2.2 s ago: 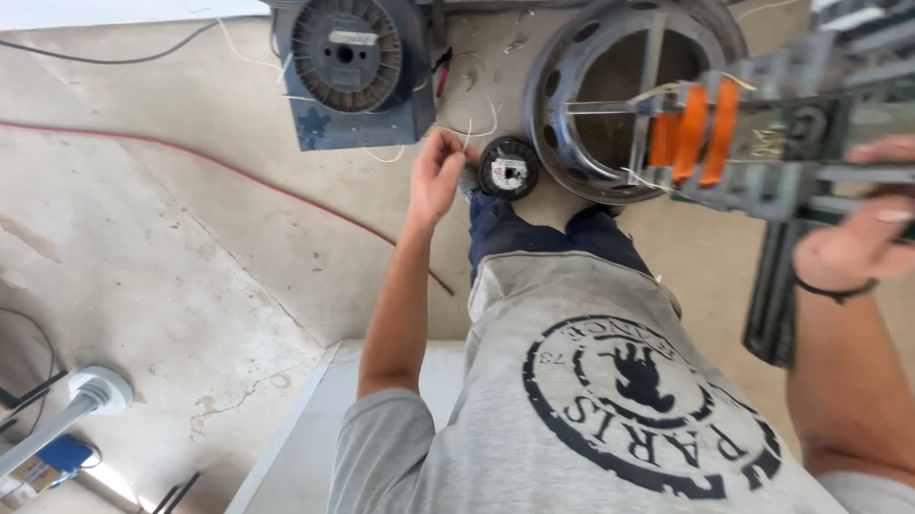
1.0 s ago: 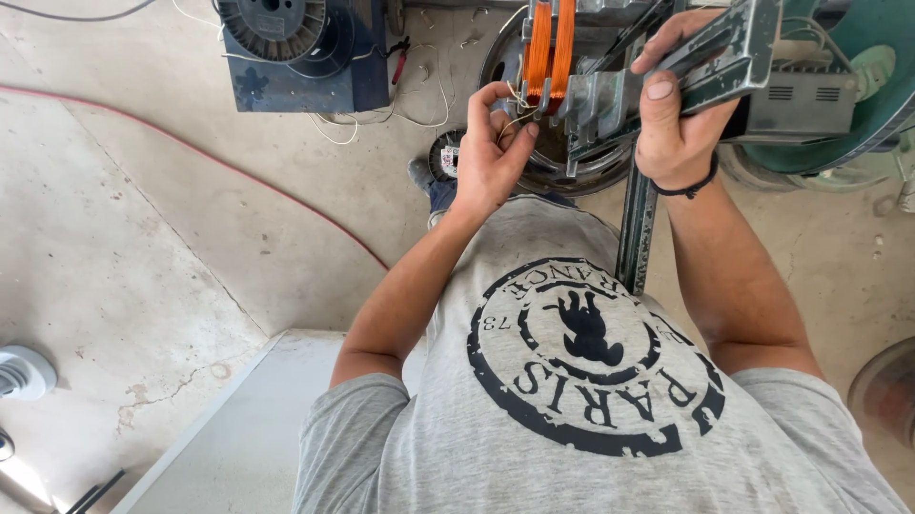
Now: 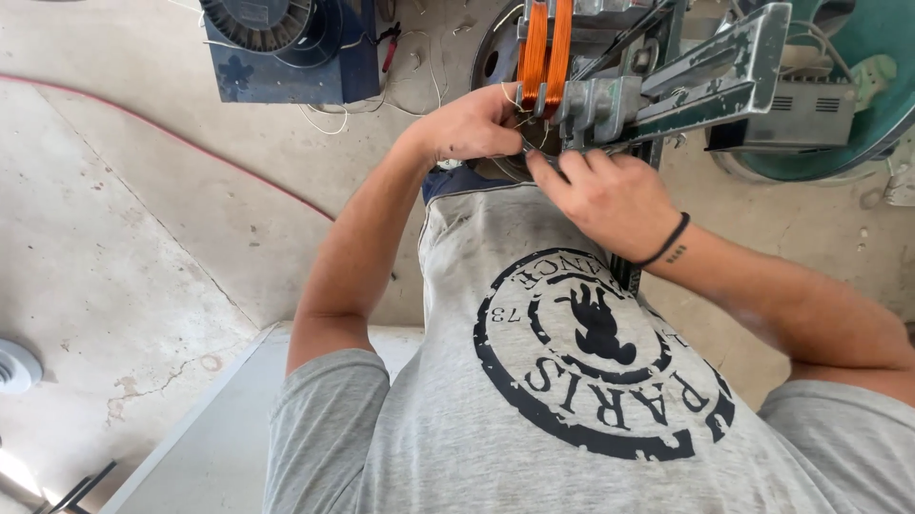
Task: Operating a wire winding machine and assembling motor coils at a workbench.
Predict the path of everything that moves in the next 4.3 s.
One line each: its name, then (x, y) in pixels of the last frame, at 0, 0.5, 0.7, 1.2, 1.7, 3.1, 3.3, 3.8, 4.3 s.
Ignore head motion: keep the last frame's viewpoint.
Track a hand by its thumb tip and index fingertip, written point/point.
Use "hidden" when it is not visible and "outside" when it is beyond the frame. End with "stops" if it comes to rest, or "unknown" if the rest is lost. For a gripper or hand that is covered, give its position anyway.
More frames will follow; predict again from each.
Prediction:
white tie string: (526, 140) (526, 135) (537, 120) (566, 135) (568, 142) (538, 144) (543, 128) (550, 132) (553, 117)
left hand: (513, 143)/(537, 131) (515, 143)/(549, 112) (510, 137)/(524, 96) (554, 176)/(542, 175) (551, 165)/(566, 152) (530, 160)/(536, 165) (529, 167)/(538, 169) (534, 135)/(530, 133) (514, 115)/(506, 112)
right hand: (563, 169)/(540, 150) (556, 148)/(554, 149) (584, 155)/(579, 148) (593, 164)/(595, 165) (576, 172)/(586, 171) (559, 137)/(536, 121) (559, 141)/(550, 135) (591, 152)/(609, 178) (606, 143)/(614, 170)

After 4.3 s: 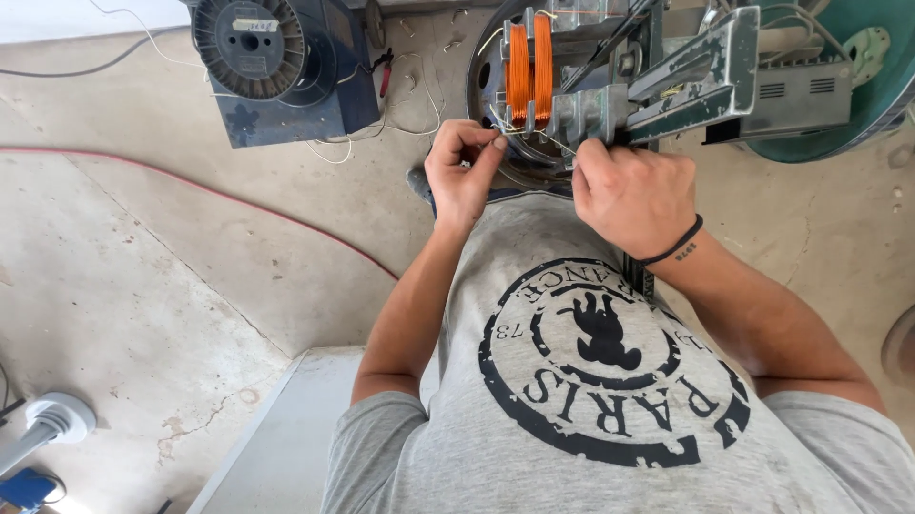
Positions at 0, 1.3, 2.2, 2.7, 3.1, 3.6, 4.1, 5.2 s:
white tie string: (538, 136) (541, 138) (531, 140) (542, 147) (541, 151) (535, 154) (522, 148) (532, 149)
left hand: (501, 138)/(493, 136) (530, 164)/(531, 163) (529, 169)/(539, 171) (539, 162)/(523, 155) (539, 169)/(553, 166) (521, 168)/(539, 174) (512, 154)/(511, 155) (521, 157)/(523, 165)
right hand: (592, 155)/(603, 180) (583, 175)/(577, 176) (575, 154)/(575, 175) (577, 168)/(589, 189) (556, 183)/(564, 184) (561, 165)/(552, 165) (547, 155)/(548, 159) (539, 153)/(548, 150)

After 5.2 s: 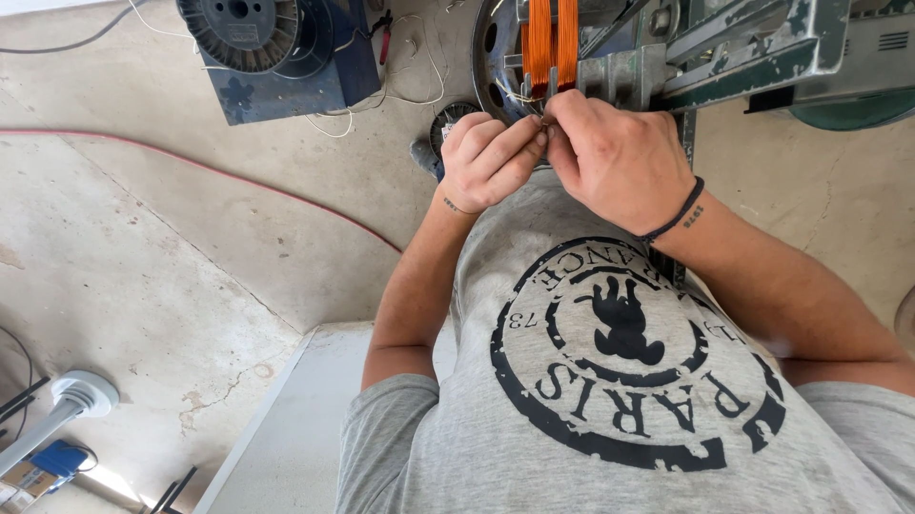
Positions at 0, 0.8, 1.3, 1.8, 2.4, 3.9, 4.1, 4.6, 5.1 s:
metal winding form with copper coils: (623, 43) (623, 43) (623, 43) (623, 43) (623, 33) (656, 32) (646, 32) stops
left hand: (534, 131)/(536, 140) (523, 124)/(533, 121) (525, 132)/(530, 125) (537, 111)/(517, 77) (527, 167)/(478, 129) (552, 134)/(493, 109) (576, 97)/(557, 99) (573, 114)/(586, 139) (552, 133)/(563, 148)
right hand: (554, 126)/(563, 122) (575, 114)/(582, 122) (563, 139)/(567, 147) (664, 193)/(674, 176) (668, 193)/(607, 190) (716, 224)/(653, 202) (673, 210)/(632, 179) (667, 204)/(642, 183) (691, 175)/(677, 150)

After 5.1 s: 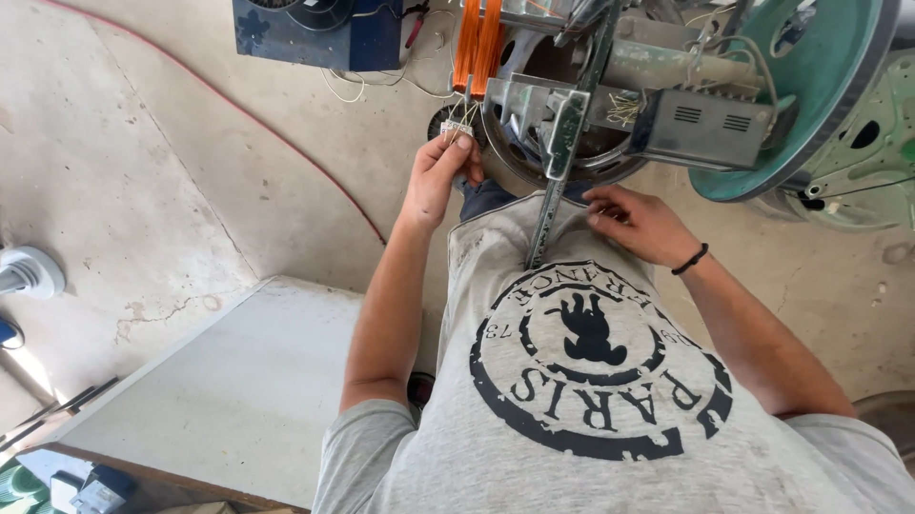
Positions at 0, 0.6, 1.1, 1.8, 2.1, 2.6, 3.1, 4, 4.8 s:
white tie string: (465, 117) (441, 103) (469, 107) (464, 113) (464, 118) (454, 125) (455, 125) (451, 122) (447, 121)
black-handled cutters: hidden hidden hidden (707, 198) (645, 180) (510, 139) (504, 136) (496, 125) (486, 130)
left hand: (467, 139)/(477, 156) (456, 112)/(451, 90) (479, 113)/(487, 140) (457, 128)/(469, 162) (457, 129)/(467, 163) (454, 135)/(460, 172) (455, 136)/(461, 169) (444, 131)/(459, 160) (446, 132)/(459, 163)
right hand: (591, 218)/(589, 194) (889, 171)/(887, 166) unknown

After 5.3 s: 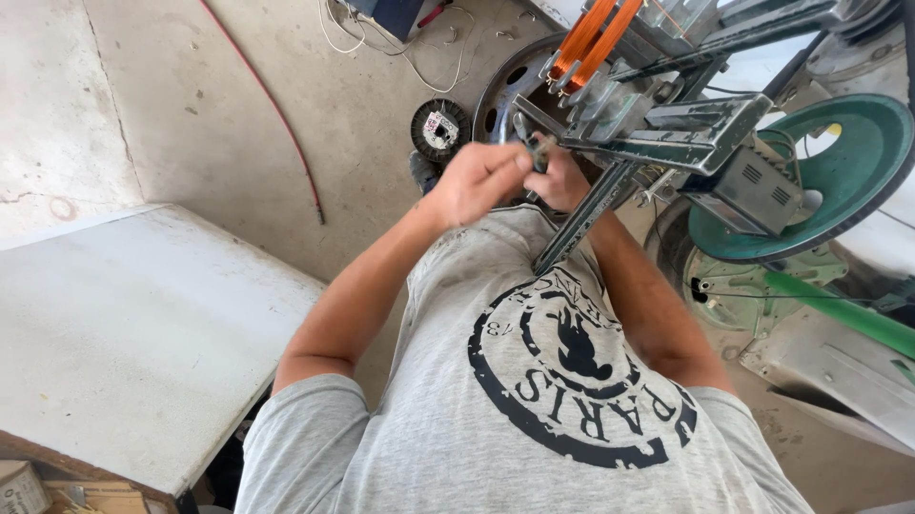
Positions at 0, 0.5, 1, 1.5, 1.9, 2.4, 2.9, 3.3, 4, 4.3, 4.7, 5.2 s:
metal winding form with copper coils: (638, 80) (638, 80) (569, 79) (598, 77) (629, 93) (648, 74) stops
black-handled cutters: (532, 148) (591, 230) (608, 242) (596, 237) (574, 228) (590, 220) (590, 232) (592, 237) (590, 235) (589, 232) (587, 230) (578, 219)
left hand: (527, 163)/(521, 190) (615, 250)/(600, 250) (630, 181)/(628, 143) (568, 197)/(580, 171) (581, 142)/(562, 138) (553, 275)/(626, 210) (497, 104)/(496, 118) (567, 77)/(571, 72) (576, 80)/(595, 62) (522, 115)/(525, 112) (575, 117)/(557, 14) (540, 91)/(553, 119)
right hand: (526, 176)/(524, 153) (580, 248)/(586, 237) (604, 263)/(603, 253) (589, 256)/(598, 240) (568, 243)/(575, 229) (582, 234)/(592, 211) (584, 250)/(588, 232) (589, 256)/(596, 238) (586, 252)/(593, 236) (585, 247)/(594, 230) (581, 242)/(591, 221) (564, 226)/(571, 215)

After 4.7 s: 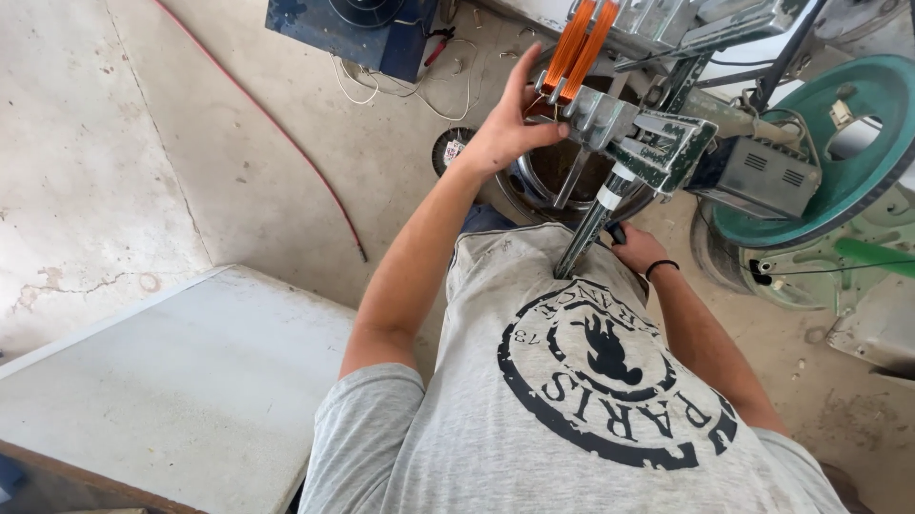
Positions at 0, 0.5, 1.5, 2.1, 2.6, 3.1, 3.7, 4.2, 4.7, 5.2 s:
black-handled cutters: (616, 231) (604, 222) (554, 135) (554, 135) (545, 130) (539, 136) (614, 232) (674, 250) hidden hidden
left hand: (571, 135)/(537, 45) (532, 118)/(551, 140) (533, 119)/(539, 150) (530, 121)/(539, 149) (522, 117)/(537, 144) (509, 117)/(525, 145) (627, 196)/(629, 186) (646, 184)/(654, 174) (596, 178)/(585, 171) (598, 190)/(575, 140)
right hand: (612, 245)/(619, 222) (591, 232)/(597, 219) (536, 158)/(534, 145) (544, 158)/(536, 136) (538, 160)/(533, 145) (538, 155)/(531, 149) (614, 250)/(619, 229) (667, 248)/(671, 238) unknown

